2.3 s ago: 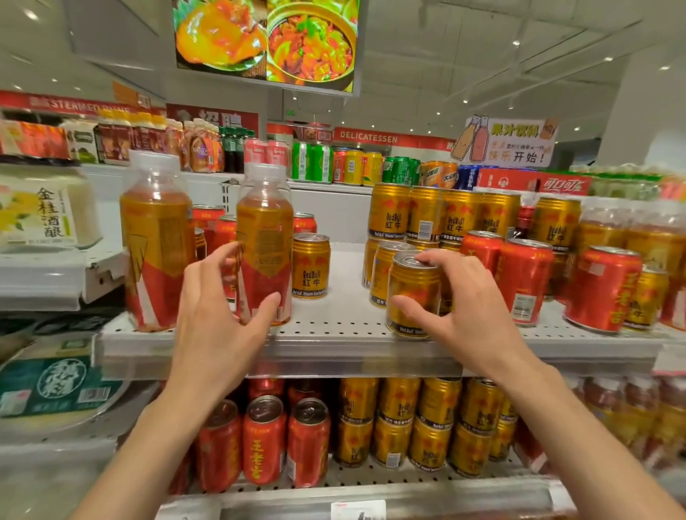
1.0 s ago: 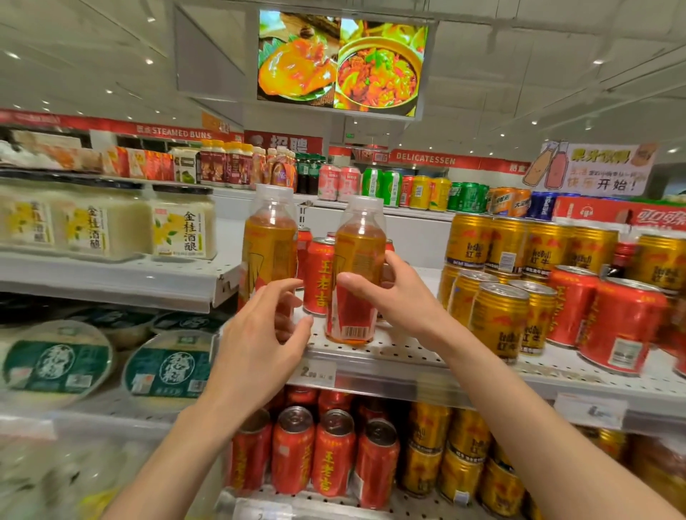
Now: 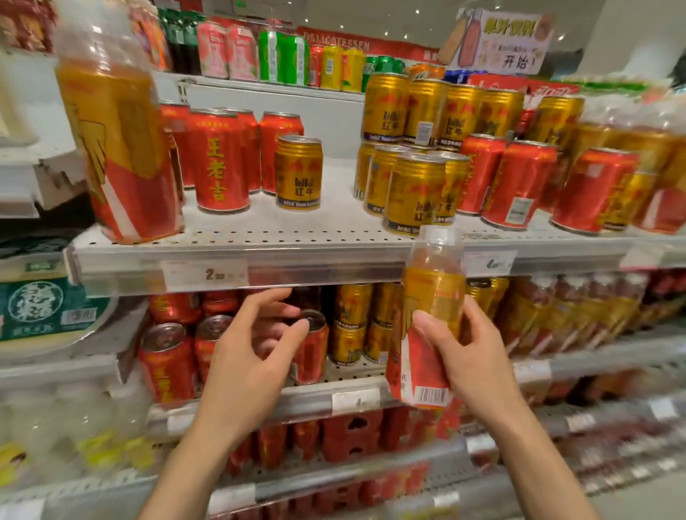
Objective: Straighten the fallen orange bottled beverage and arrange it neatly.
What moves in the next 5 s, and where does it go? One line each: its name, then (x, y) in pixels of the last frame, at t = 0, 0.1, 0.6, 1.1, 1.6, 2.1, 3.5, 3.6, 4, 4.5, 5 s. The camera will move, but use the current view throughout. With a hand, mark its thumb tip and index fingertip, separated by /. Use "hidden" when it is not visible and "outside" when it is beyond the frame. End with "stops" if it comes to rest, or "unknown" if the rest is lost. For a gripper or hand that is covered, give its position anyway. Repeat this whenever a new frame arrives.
orange drink bottle: (429, 319) (459, 337) (619, 342) outside outside outside outside stops
red herbal tea can: (593, 191) (593, 191) (593, 191) (593, 191) (593, 191) (593, 191) (606, 189) (606, 190) (611, 188) (610, 198) (584, 208)
gold Red Bull can: (630, 201) (630, 201) (630, 201) (630, 201) (630, 201) (630, 201) (628, 196) (625, 197) (627, 197) (609, 191) (546, 188)
left hand: (303, 326)/(296, 296) (331, 343)/(324, 314) (507, 345)/(495, 323) (565, 289)/(558, 269) (663, 250)/(659, 231) (657, 185)/(654, 158) (637, 187)/(635, 147) (637, 186)/(635, 146) (645, 185)/(639, 146) (659, 192)/(638, 142) (635, 192)/(599, 162)
right hand: (421, 319)/(421, 303) (453, 338)/(449, 321) (627, 342)/(602, 325) outside/(677, 273) outside outside (653, 190)/(646, 165) (645, 196)/(650, 168) (647, 196)/(659, 175) (633, 185)/(643, 167) (565, 181)/(569, 162)

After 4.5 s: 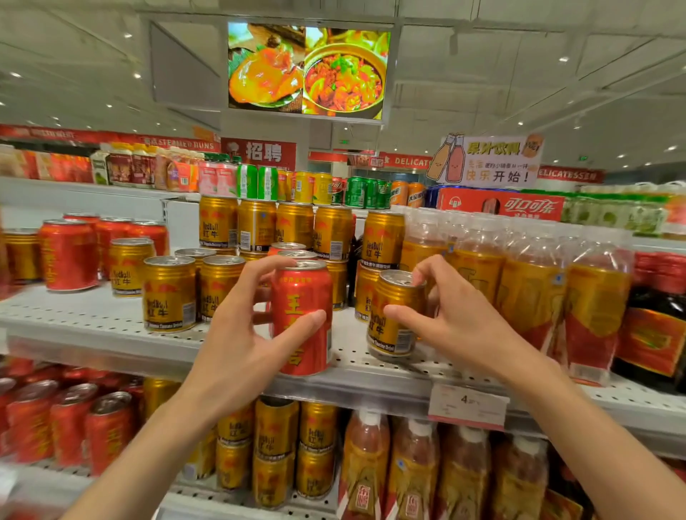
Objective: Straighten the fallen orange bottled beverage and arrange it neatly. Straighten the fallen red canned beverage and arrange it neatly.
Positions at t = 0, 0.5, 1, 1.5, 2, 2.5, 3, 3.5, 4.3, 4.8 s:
red herbal tea can: (301, 317) (260, 325) (322, 348) (433, 407) (361, 494) (229, 503) (185, 429) (46, 361) (25, 264) (28, 262)
gold Red Bull can: (396, 313) (349, 302) stops
left hand: (323, 317)/(296, 260) (268, 312)/(245, 277) (318, 319)/(305, 301) (416, 360)/(409, 343) (233, 461)/(229, 441) (86, 454)/(98, 433) (67, 393)/(75, 373) outside outside outside
right hand: (388, 308)/(413, 289) (342, 296)/(357, 277) (368, 353)/(373, 303) (428, 433)/(444, 364) outside/(385, 456) outside/(262, 470) (152, 444)/(227, 396) (9, 374)/(102, 334) (6, 273)/(73, 239) (11, 274)/(80, 240)

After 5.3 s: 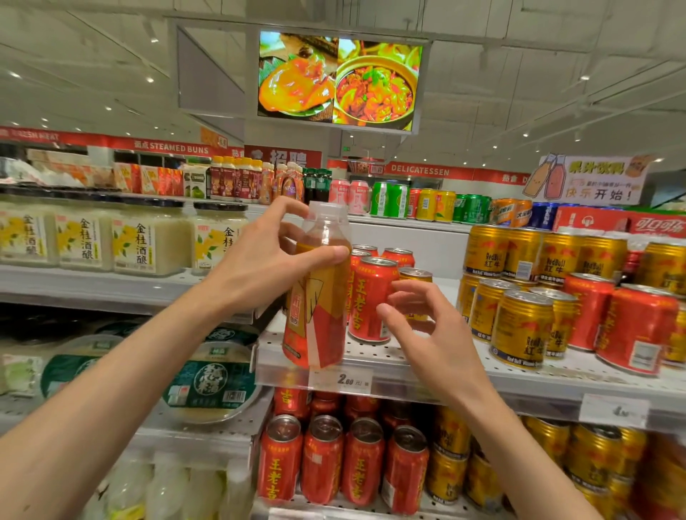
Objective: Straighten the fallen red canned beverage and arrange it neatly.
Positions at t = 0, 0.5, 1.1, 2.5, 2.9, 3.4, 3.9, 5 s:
orange drink bottle: (319, 287) (376, 320) (479, 468) outside outside outside outside outside
left hand: (344, 247)/(319, 210) (372, 263)/(362, 244) (354, 443)/(352, 413) outside outside outside outside outside/(656, 280)
right hand: (379, 307)/(391, 284) (361, 348)/(380, 302) (459, 502)/(471, 452) outside outside outside outside (681, 333)/(678, 296)

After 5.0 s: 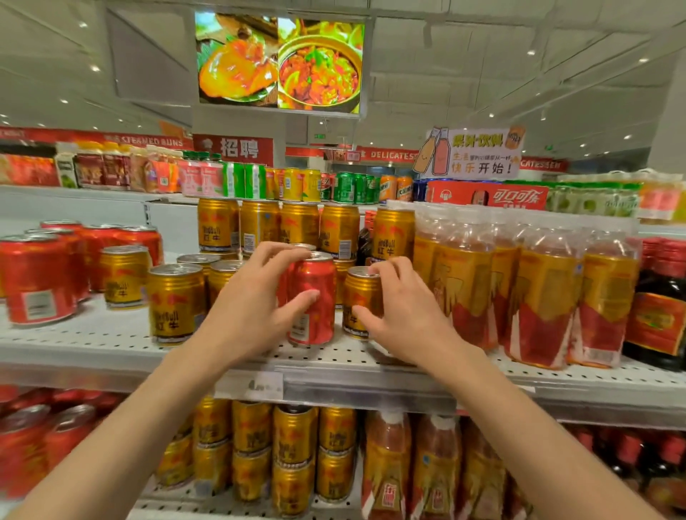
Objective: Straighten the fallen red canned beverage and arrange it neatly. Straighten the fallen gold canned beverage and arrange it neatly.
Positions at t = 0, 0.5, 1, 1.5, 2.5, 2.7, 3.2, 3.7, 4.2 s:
gold Red Bull can: (362, 302) (365, 306) (373, 303) stops
red herbal tea can: (311, 299) (312, 299) (304, 298) (273, 324) (243, 455) (205, 453) (49, 395) outside outside
left hand: (319, 291)/(310, 246) (320, 288)/(312, 250) (316, 275)/(291, 262) (254, 285)/(231, 282) (112, 458)/(114, 442) (79, 443)/(78, 429) outside outside outside
right hand: (352, 302)/(367, 263) (343, 316)/(374, 274) (353, 310)/(377, 270) (275, 352)/(306, 286) (193, 515)/(253, 424) (144, 511)/(213, 421) outside/(41, 366) outside outside

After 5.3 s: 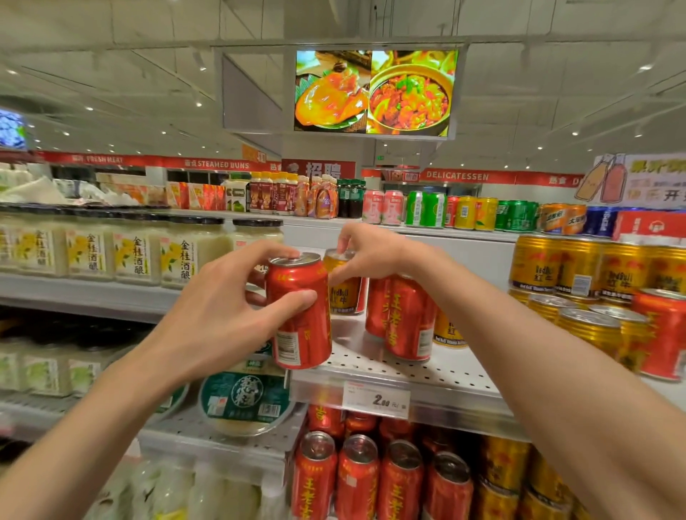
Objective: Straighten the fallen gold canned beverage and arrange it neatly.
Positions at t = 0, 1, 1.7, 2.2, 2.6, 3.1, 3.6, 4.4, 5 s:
red herbal tea can: (299, 311) (344, 304) stops
red herbal tea can: (661, 333) (661, 333) (661, 333) (661, 333) (661, 333) (661, 333) (665, 305) outside outside
gold Red Bull can: (345, 283) (448, 332) (539, 407) outside outside outside outside stops
left hand: (312, 294)/(304, 249) (371, 288)/(349, 259) (425, 391)/(412, 360) (626, 473)/(609, 437) outside/(672, 383) (616, 356)/(589, 302) (623, 355)/(598, 308) (638, 368)/(599, 299) outside
right hand: (326, 280)/(338, 250) (437, 315)/(457, 296) (552, 394)/(553, 362) outside outside outside (661, 309)/(657, 305) outside outside

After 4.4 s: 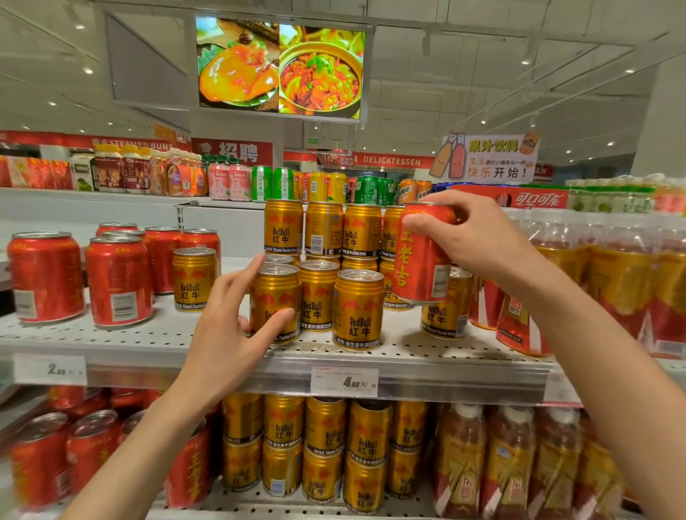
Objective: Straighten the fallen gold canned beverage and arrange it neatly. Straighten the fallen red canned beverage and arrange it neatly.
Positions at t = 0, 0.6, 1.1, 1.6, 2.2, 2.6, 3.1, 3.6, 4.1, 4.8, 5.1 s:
red herbal tea can: (423, 253) (369, 333) (292, 336) (101, 303) (55, 292) (73, 285) (80, 283) (87, 281) stops
gold Red Bull can: (195, 279) (195, 279) (195, 279) (195, 279) (195, 279) (195, 279) (197, 277) (179, 290) (130, 369) (309, 435) (379, 417)
left hand: (288, 311)/(261, 251) (357, 381)/(333, 306) (312, 369)/(289, 313) (103, 324)/(91, 285) (49, 311)/(36, 273) (77, 304)/(46, 258) (88, 305)/(47, 270) (80, 311)/(57, 268) (8, 393)/(26, 356) (186, 434)/(193, 400) (268, 405)/(265, 374)
right hand: (406, 211)/(417, 195) (371, 302)/(382, 280) (322, 305)/(326, 272) (201, 348)/(217, 338) (166, 348)/(186, 345) (160, 321)/(179, 313) (169, 280)/(196, 256) (146, 282)/(186, 250) (92, 366)/(136, 328) (290, 439)/(325, 398) (371, 423)/(400, 379)

